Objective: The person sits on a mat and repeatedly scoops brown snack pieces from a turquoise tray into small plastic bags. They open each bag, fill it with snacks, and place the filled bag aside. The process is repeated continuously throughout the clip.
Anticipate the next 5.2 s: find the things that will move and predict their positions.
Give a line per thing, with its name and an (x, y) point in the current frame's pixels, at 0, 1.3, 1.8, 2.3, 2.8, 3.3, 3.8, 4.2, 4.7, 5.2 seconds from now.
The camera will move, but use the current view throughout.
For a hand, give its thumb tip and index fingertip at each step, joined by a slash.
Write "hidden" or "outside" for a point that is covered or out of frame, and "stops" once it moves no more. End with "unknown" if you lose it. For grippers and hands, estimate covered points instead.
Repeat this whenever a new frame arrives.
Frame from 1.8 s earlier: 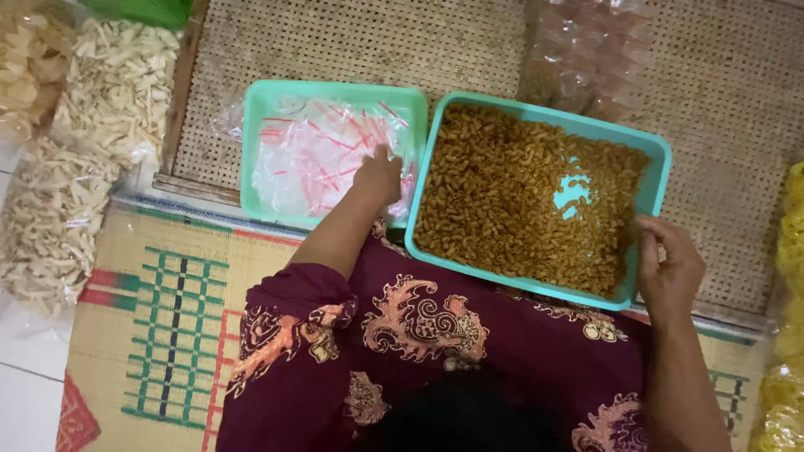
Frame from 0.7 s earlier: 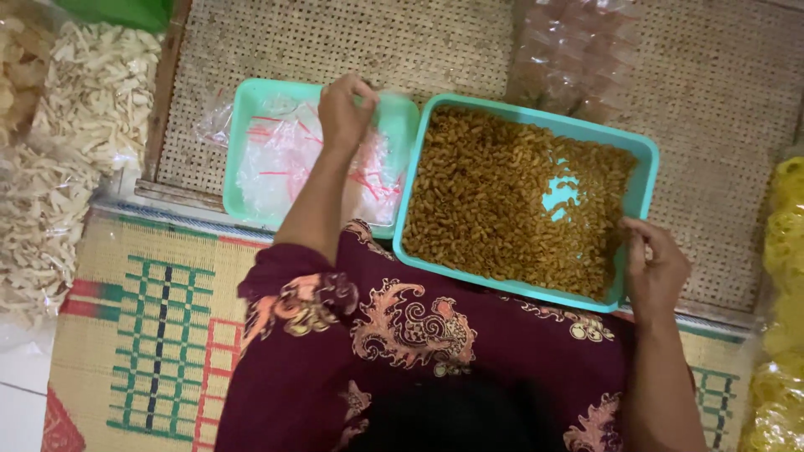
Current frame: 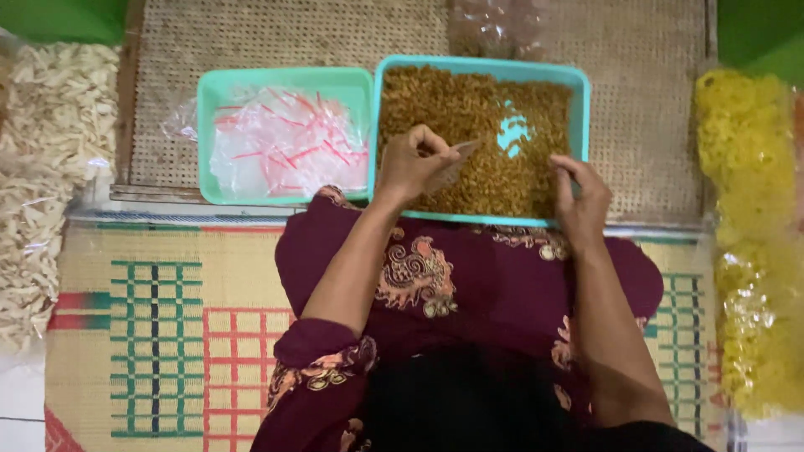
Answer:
small clear plastic zip bag: (452, 161) (471, 197) (478, 192) (495, 190) (492, 186) (488, 174) (485, 155) (483, 156) (483, 151) (477, 146)
left hand: (458, 151)/(444, 153) (475, 194)/(469, 188) (474, 183)/(497, 167) (490, 208)/(479, 213) (478, 188)/(473, 198) (479, 180)/(475, 186) (466, 157)/(477, 160) (470, 164)/(479, 167) (460, 163)/(489, 147) (468, 157)/(465, 161)
right hand: (561, 167)/(553, 157) (485, 201)/(478, 191) (497, 201)/(498, 198) (499, 191)/(509, 199) (505, 184)/(505, 183) (523, 176)/(511, 161) (496, 209)/(499, 191) (503, 200)/(501, 191) (493, 147)/(485, 125) (485, 191)/(482, 185)

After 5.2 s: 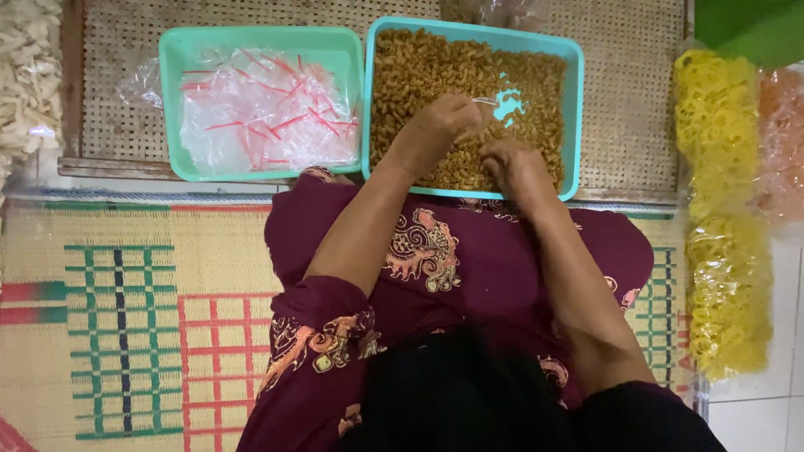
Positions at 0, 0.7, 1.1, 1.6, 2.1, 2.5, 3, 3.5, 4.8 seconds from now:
left hand: (470, 124)/(469, 127) (469, 127)/(470, 136) (466, 124)/(465, 134) (465, 123)/(464, 132) (473, 135)/(467, 131) (470, 122)/(459, 130) (458, 116)/(461, 131) (452, 129)/(478, 124) (472, 124)/(463, 132)
right hand: (483, 162)/(480, 155) (513, 118)/(506, 108) (519, 130)/(517, 116) (504, 178)/(505, 167) (514, 128)/(506, 122) (502, 120)/(493, 110) (488, 157)/(487, 151) (511, 110)/(507, 93) (537, 150)/(540, 142)

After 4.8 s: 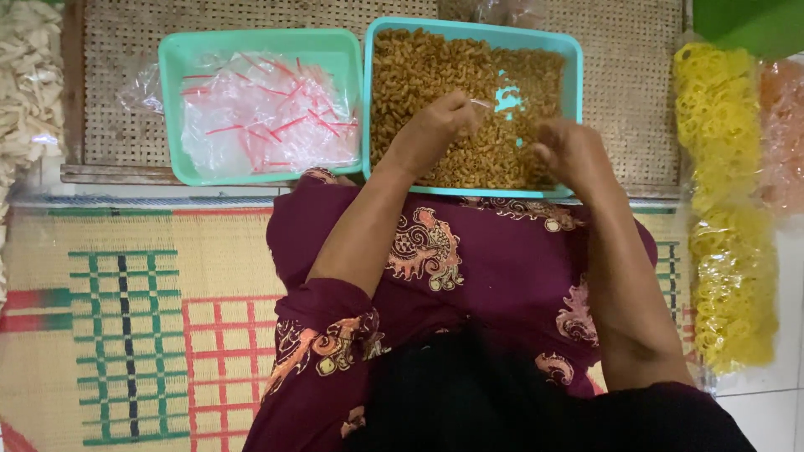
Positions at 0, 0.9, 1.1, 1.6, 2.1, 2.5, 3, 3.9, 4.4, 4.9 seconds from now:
left hand: (470, 121)/(461, 130) (459, 107)/(456, 124) (458, 125)/(481, 115) (463, 119)/(461, 128) (453, 113)/(458, 126) (459, 124)/(454, 127) (451, 104)/(450, 123) (449, 117)/(442, 118) (459, 113)/(459, 131) (457, 111)/(457, 125)
right hand: (536, 147)/(538, 138) (508, 111)/(501, 108) (501, 84)/(497, 73) (501, 124)/(500, 111) (506, 121)/(504, 112) (497, 101)/(495, 87) (490, 158)/(491, 141) (500, 110)/(497, 105) (483, 159)/(481, 146) (496, 121)/(493, 113)

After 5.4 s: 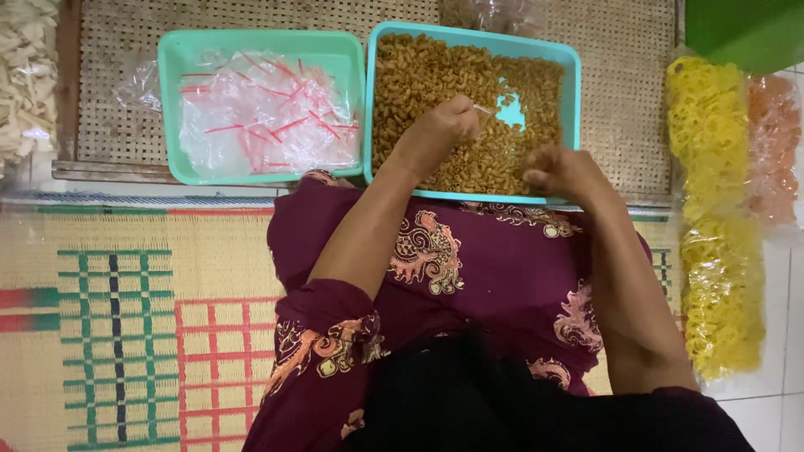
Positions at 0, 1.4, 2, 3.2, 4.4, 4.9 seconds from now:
right hand: (524, 179)/(529, 168) (497, 152)/(499, 142) (483, 171)/(487, 155) (495, 181)/(500, 165) (479, 151)/(484, 142) (498, 141)/(496, 136)

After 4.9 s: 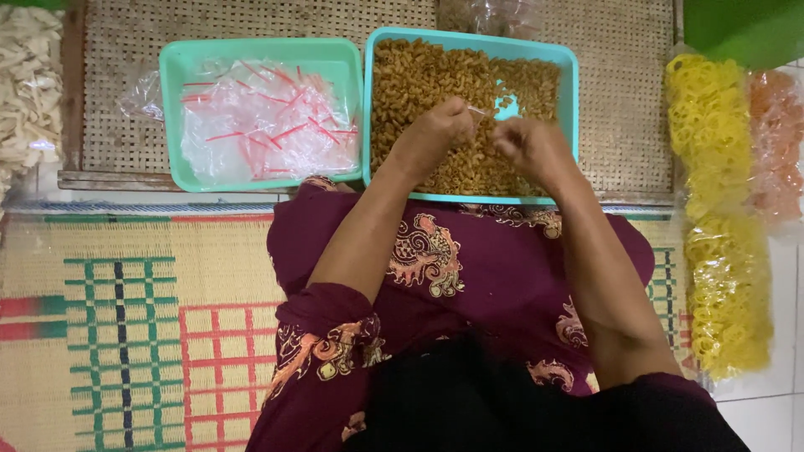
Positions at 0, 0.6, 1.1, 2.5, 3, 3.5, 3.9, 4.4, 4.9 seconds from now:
left hand: (459, 125)/(451, 135) (460, 122)/(461, 134) (466, 129)/(458, 138) (452, 115)/(458, 138) (450, 116)/(445, 127) (452, 121)/(454, 135) (459, 122)/(454, 133) (448, 116)/(458, 138) (440, 114)/(452, 137)
right hand: (496, 145)/(494, 140) (511, 169)/(522, 167) (476, 177)/(478, 169) (495, 145)/(495, 137) (510, 144)/(511, 133) (494, 189)/(497, 176) (491, 168)/(491, 156) (492, 133)/(493, 127) (484, 169)/(485, 162)

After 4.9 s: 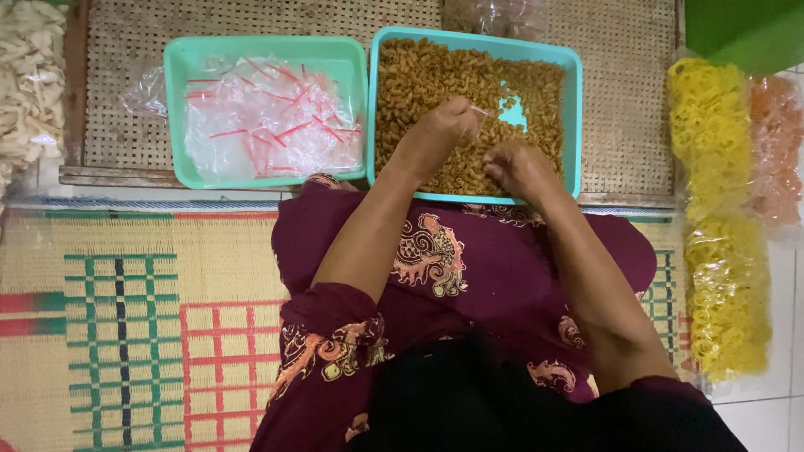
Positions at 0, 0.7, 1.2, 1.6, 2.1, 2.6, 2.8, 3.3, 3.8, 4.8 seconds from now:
left hand: (445, 114)/(456, 137) (477, 133)/(455, 133) (448, 106)/(452, 128) (468, 126)/(452, 134) (476, 121)/(461, 130) (475, 119)/(463, 128) (478, 118)/(465, 129) (466, 124)/(454, 132) (464, 127)/(462, 137) (474, 128)/(455, 128)
right hand: (488, 169)/(489, 162) (530, 153)/(535, 141) (480, 168)/(479, 160) (502, 122)/(499, 115) (470, 176)/(469, 167) (498, 153)/(499, 146) (488, 117)/(482, 110) (518, 192)/(522, 181) (486, 178)/(484, 169) (476, 162)/(479, 154)

